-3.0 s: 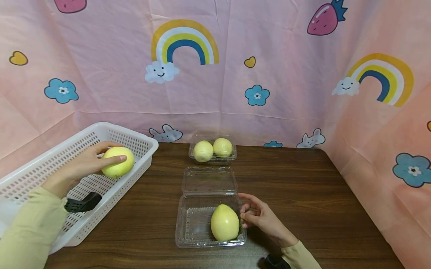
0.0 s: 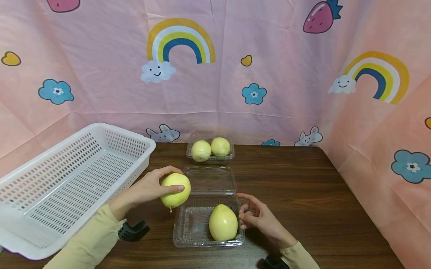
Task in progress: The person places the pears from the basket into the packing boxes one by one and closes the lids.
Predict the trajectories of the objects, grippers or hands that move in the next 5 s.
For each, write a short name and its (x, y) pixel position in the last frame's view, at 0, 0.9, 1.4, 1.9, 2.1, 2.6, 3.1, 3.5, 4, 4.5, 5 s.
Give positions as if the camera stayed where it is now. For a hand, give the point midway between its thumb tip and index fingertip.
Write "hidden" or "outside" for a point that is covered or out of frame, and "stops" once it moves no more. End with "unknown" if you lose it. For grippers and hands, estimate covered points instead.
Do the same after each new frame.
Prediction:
yellow pear: (175, 190) (187, 199) (190, 201) (198, 209) (199, 212) (198, 216) stops
left hand: (177, 181) (190, 193) (194, 195) (202, 204) (203, 207) (202, 210) (200, 212) (200, 211) (201, 209) (199, 213) (198, 211)

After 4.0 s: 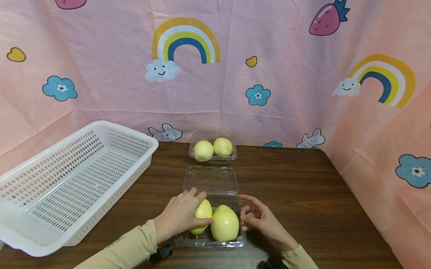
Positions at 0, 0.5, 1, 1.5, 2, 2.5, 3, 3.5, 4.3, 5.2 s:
left hand: (203, 209) (201, 214) (200, 212) (199, 207) (190, 198) (178, 190) (175, 187) (176, 189) (176, 190) (180, 192)
right hand: (233, 206) (233, 206) (233, 206) (232, 206) (232, 206) (233, 206) (232, 206) (233, 205) (230, 193) (234, 195)

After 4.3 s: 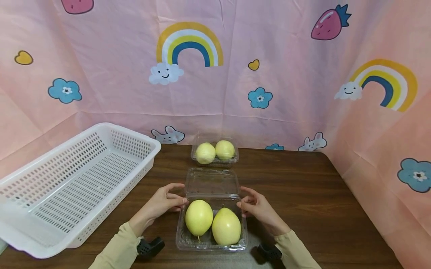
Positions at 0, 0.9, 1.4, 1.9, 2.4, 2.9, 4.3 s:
clear plastic clamshell box: (212, 211) (217, 214) (217, 212) (217, 210) (217, 208) (217, 206) (218, 223)

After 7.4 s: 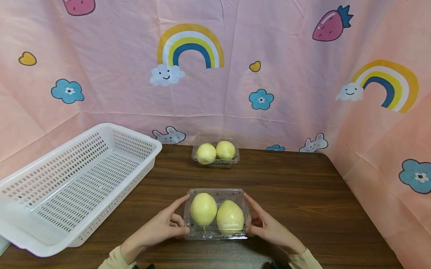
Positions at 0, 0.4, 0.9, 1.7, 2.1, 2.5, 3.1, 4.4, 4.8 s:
yellow pear: (203, 209) (204, 202) (204, 200) (204, 195) (205, 194) (204, 194) (205, 192) stops
clear plastic clamshell box: (217, 214) (217, 206) (216, 204) (216, 199) (217, 198) (217, 198) (217, 196) stops
left hand: (183, 211) (181, 204) (182, 202) (184, 198) (184, 198) (184, 198) (184, 195) (186, 191) (185, 190)
right hand: (238, 210) (237, 205) (238, 203) (237, 199) (237, 198) (236, 198) (235, 195) (236, 192) unknown

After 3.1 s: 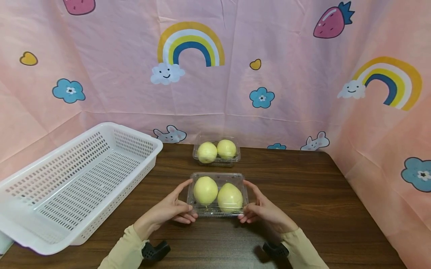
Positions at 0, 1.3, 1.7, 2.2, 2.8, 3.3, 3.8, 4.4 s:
yellow pear: (205, 191) (206, 187) (206, 188) (206, 188) (206, 187) (207, 184) (207, 178) hidden
clear plastic clamshell box: (218, 194) (218, 191) (218, 191) (218, 191) (218, 191) (219, 187) (218, 181) hidden
left hand: (185, 193) (187, 189) (186, 189) (187, 189) (187, 189) (187, 185) (187, 180) unknown

